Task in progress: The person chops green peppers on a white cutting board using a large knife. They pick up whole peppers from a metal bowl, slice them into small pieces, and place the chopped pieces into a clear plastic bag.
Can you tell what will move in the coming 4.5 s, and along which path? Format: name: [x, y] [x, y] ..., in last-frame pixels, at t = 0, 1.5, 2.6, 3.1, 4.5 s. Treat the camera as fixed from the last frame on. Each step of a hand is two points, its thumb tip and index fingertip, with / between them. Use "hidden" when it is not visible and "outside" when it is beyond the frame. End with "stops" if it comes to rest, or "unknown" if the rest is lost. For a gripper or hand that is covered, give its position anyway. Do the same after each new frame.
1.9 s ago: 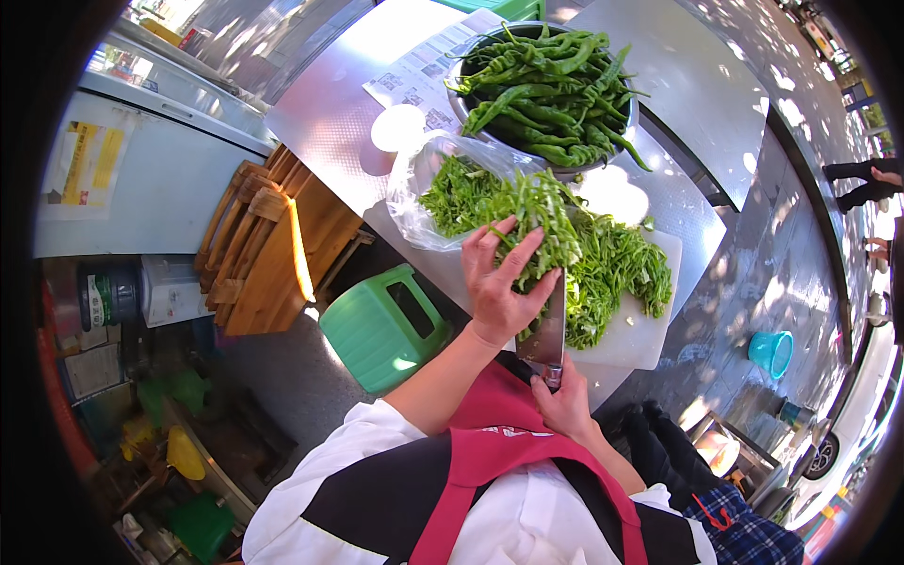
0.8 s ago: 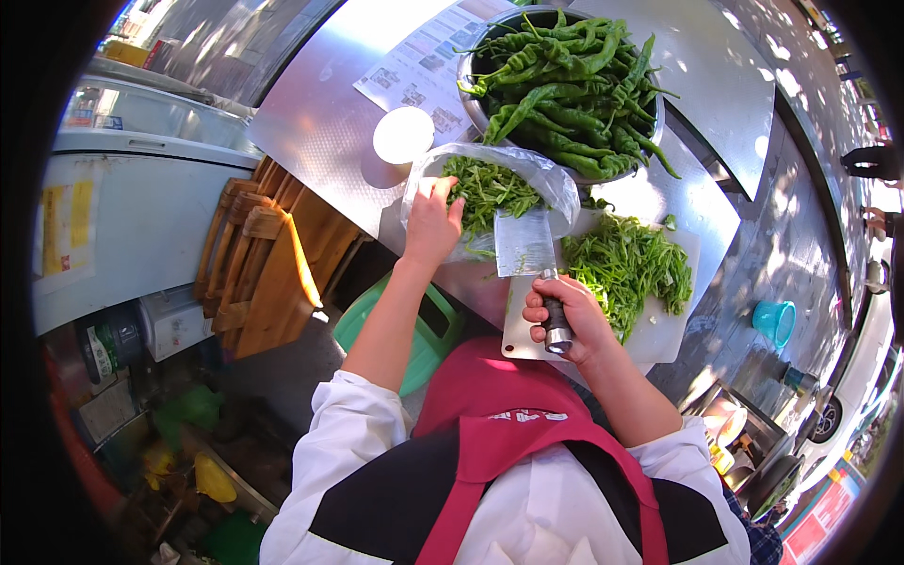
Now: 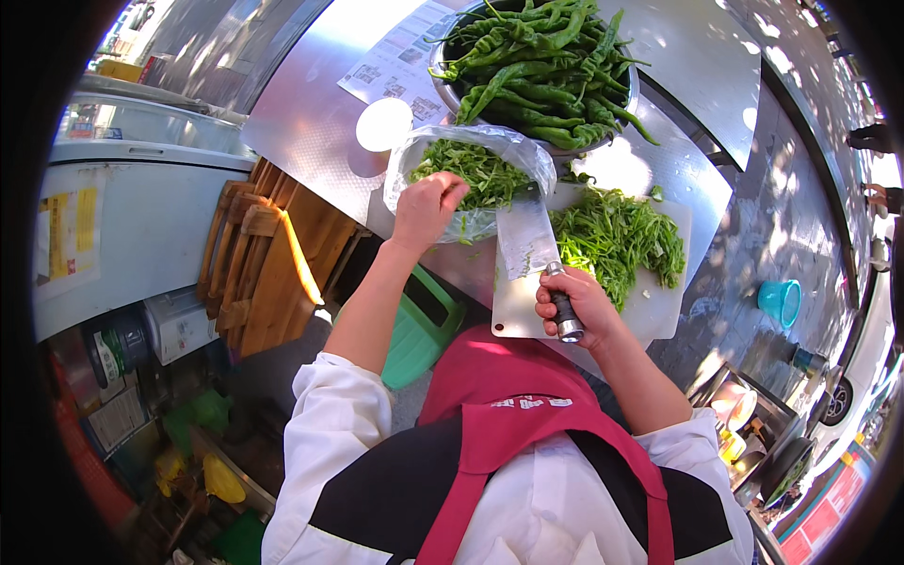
steel cleaver: [533, 247] [556, 257] [597, 292] [619, 312] [666, 293]
left hand: [464, 189]/[458, 184] [474, 267]/[469, 259] [440, 205]/[446, 192] [480, 193]/[480, 171] [656, 254]/[662, 215]
right hand: [543, 275]/[544, 278] [568, 337]/[575, 327] [580, 374]/[588, 360] [590, 380]/[599, 374] [646, 328]/[649, 329]

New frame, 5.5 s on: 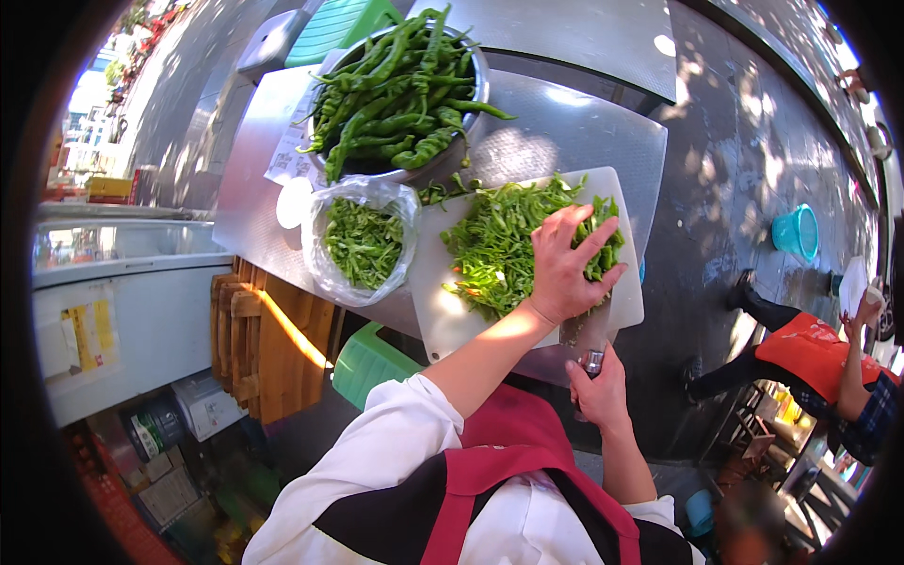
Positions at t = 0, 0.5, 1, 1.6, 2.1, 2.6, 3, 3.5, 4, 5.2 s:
steel cleaver: [590, 318] [422, 276] [408, 239] [565, 242] [588, 213] [592, 270] [593, 330] [534, 354] [555, 366] [415, 252]
chopped green pepper pieces: [572, 237] [380, 206] [489, 246] [489, 246] [521, 255] [521, 269] [508, 261] [513, 253] [521, 262] [396, 231]
left hand: [618, 266]/[616, 222] [393, 212]/[354, 184] [387, 240]/[356, 218] [382, 223]/[382, 218] [516, 224]/[497, 187] [526, 264]/[518, 219] [513, 342]/[518, 296] [551, 308]/[540, 276] [566, 322]/[554, 286] [344, 230]/[330, 213]
right hand: [568, 362]/[583, 358] [422, 326]/[441, 309] [442, 305]/[453, 288] [567, 314]/[580, 307] [613, 254]/[622, 246] [621, 318]/[629, 310] [570, 381]/[580, 381] [517, 386]/[529, 384] [536, 406]/[545, 393] [446, 309]/[460, 290]

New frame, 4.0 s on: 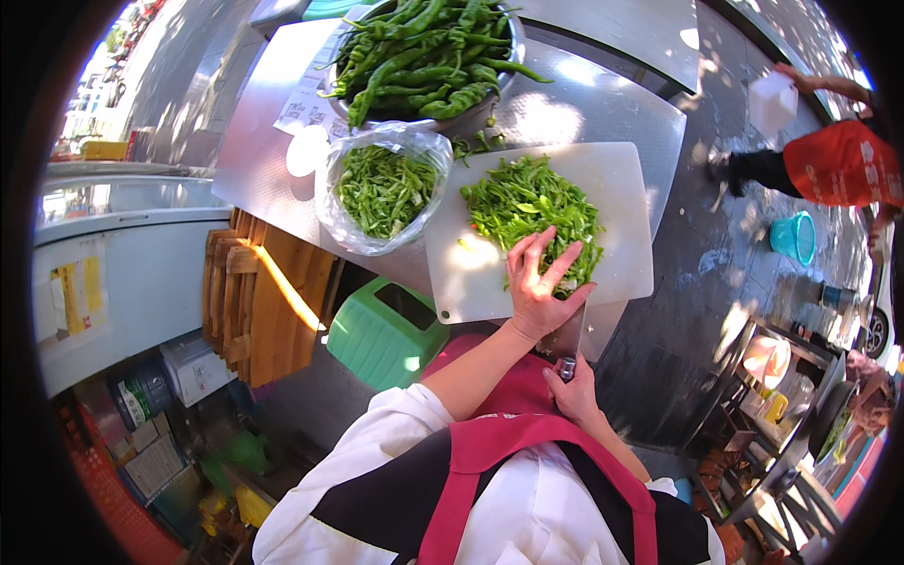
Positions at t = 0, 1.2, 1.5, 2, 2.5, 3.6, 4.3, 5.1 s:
steel cleaver: [565, 332] [438, 203] [393, 222] [409, 191] [613, 269] [574, 289] [416, 171] [423, 248]
clear plastic bag: [383, 189] [383, 189] [401, 185] [394, 183] [377, 183] [377, 183] [377, 183] [394, 183]
chopped green pepper pieces: [537, 226] [411, 185] [538, 209] [538, 209] [538, 209] [575, 214] [381, 155] [515, 240]
left hand: [585, 285]/[579, 246] [362, 178]/[348, 160] [334, 172]/[320, 173] [323, 159]/[316, 162] [508, 234]/[495, 189] [590, 243]/[582, 200] [388, 159]/[350, 154] [345, 151]/[348, 135]
right hand: [544, 371]/[554, 359] [468, 262]/[483, 244] [426, 281]/[439, 267] [445, 247]/[458, 233] [591, 325]/[599, 323] [546, 323]/[556, 320] [446, 226]/[455, 210] [450, 309]/[463, 307]

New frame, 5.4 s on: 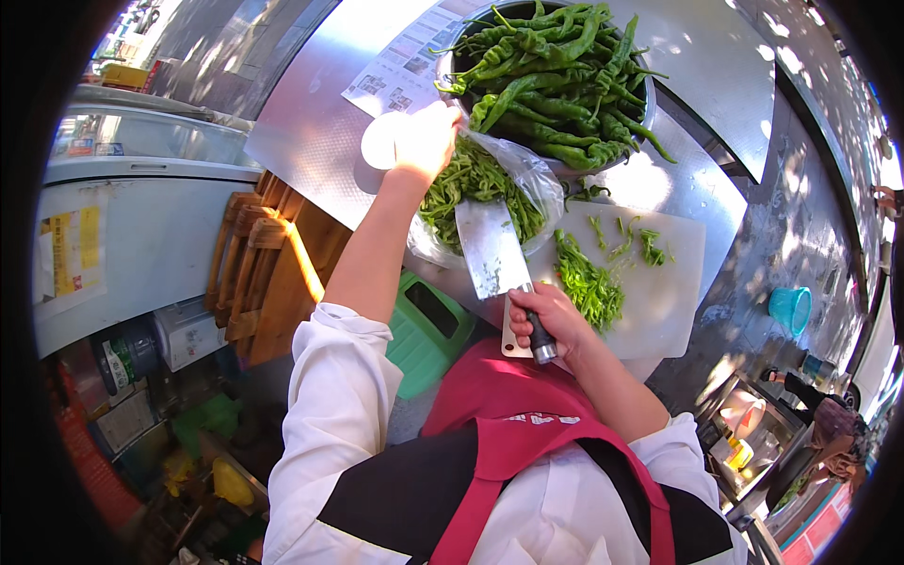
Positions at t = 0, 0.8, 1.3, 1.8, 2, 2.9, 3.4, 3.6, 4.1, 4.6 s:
steel cleaver: [497, 257] [637, 296] [640, 243] [659, 308] [681, 276] [616, 343] [586, 335] [599, 319] [565, 210] [600, 262]
chopped green pepper pieces: [589, 282] [589, 282] [589, 282] [589, 282] [589, 282] [588, 297] [587, 282] [597, 263] [479, 202] [479, 202]
left hand: [456, 125]/[453, 123] [490, 270]/[493, 265] [564, 281]/[557, 249] [573, 238]/[580, 213] [572, 206]/[575, 183] [588, 314]/[582, 266] [610, 307]/[606, 281] [620, 293]/[613, 262] [468, 193]/[448, 176] [558, 271]/[563, 256]
right hand: [510, 292]/[516, 300] [628, 361]/[636, 362] [657, 297]/[661, 292] [657, 346]/[668, 343] [673, 326]/[684, 325] [586, 387]/[592, 390] [562, 374]/[568, 368] [575, 371]/[582, 362] [571, 302]/[586, 290] [621, 317]/[625, 314]

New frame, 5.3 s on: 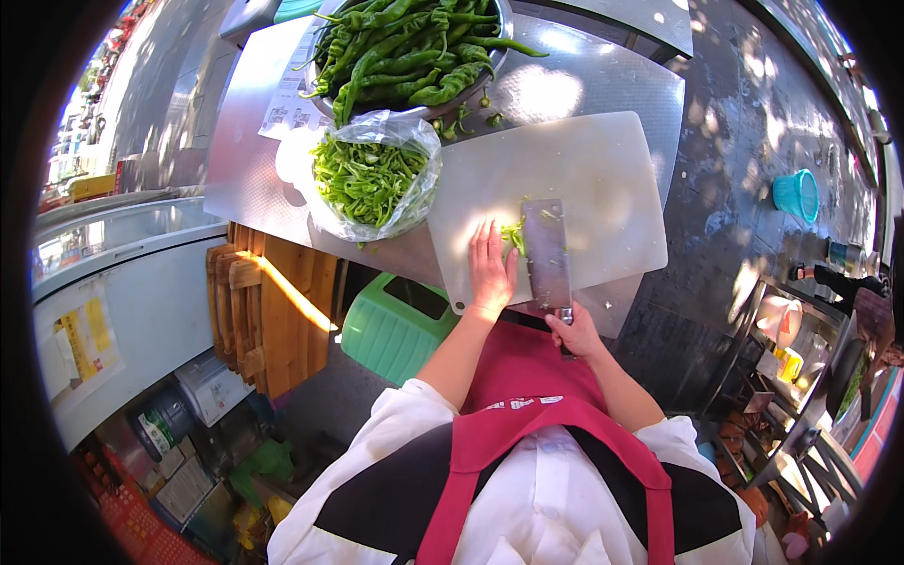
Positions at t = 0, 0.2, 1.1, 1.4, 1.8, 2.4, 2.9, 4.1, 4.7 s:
steel cleaver: [547, 260] [522, 262] [550, 230] [551, 231] [540, 223] [547, 220] [552, 216] [553, 221] [542, 218]
clear plastic bag: [371, 177] [371, 177] [373, 173] [387, 176] [383, 174] [362, 167] [363, 148] [358, 157] [358, 157]
left hand: [512, 247]/[495, 217] [512, 235]/[483, 206] [343, 172]/[332, 163] [376, 112]/[372, 126] [385, 100]/[379, 92] [329, 153]/[315, 133] [306, 153]/[302, 138] [405, 51]/[414, 35] outside
right hand: [546, 316]/[555, 314] [521, 317]/[528, 314] [549, 284]/[559, 284] [543, 284]/[552, 286] [520, 273]/[527, 277] [528, 271]/[535, 276] [532, 266]/[540, 270] [548, 273]/[561, 277] [538, 270]/[550, 275]

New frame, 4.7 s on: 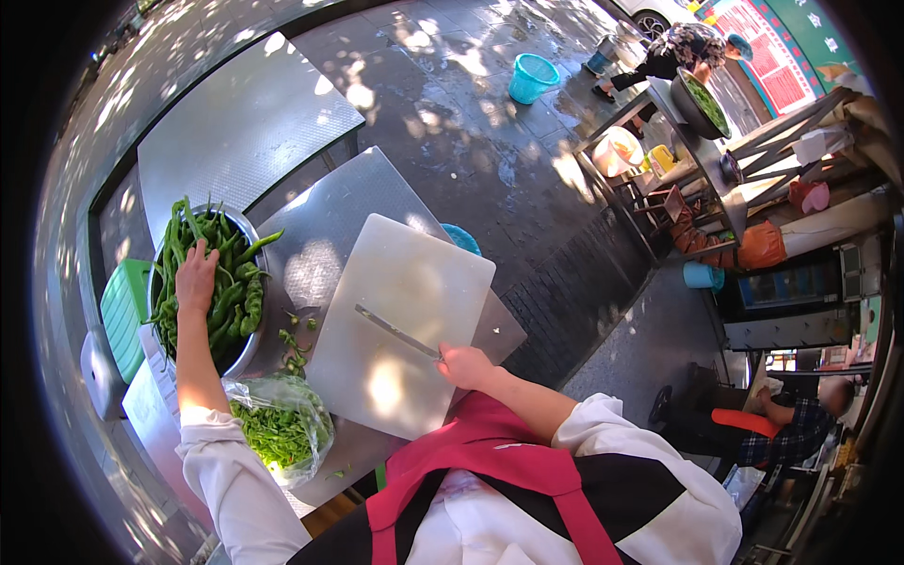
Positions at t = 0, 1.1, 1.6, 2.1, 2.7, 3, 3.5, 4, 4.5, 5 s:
steel cleaver: [401, 335] [414, 340] [415, 343] [405, 311] [437, 315] [432, 324] [409, 327] [413, 350] [408, 356] [401, 362]
long green pepper: [198, 251] [383, 384] [378, 385] [385, 380] [349, 367] [406, 383] stops
left hand: [203, 265]/[209, 252] [397, 358]/[386, 346] [395, 357]/[390, 348] [403, 350]/[384, 338] [375, 327]/[349, 308] [426, 366]/[412, 338] [423, 372]/[418, 361] [433, 372]/[430, 364] stops
right hand: [437, 363]/[446, 356] [457, 359]/[467, 347] [461, 357]/[468, 343] [442, 341]/[453, 335] [464, 347]/[475, 338] [464, 347]/[466, 333] [459, 331]/[460, 318] [465, 336]/[458, 331] [458, 341]/[449, 334] [451, 345]/[441, 339]

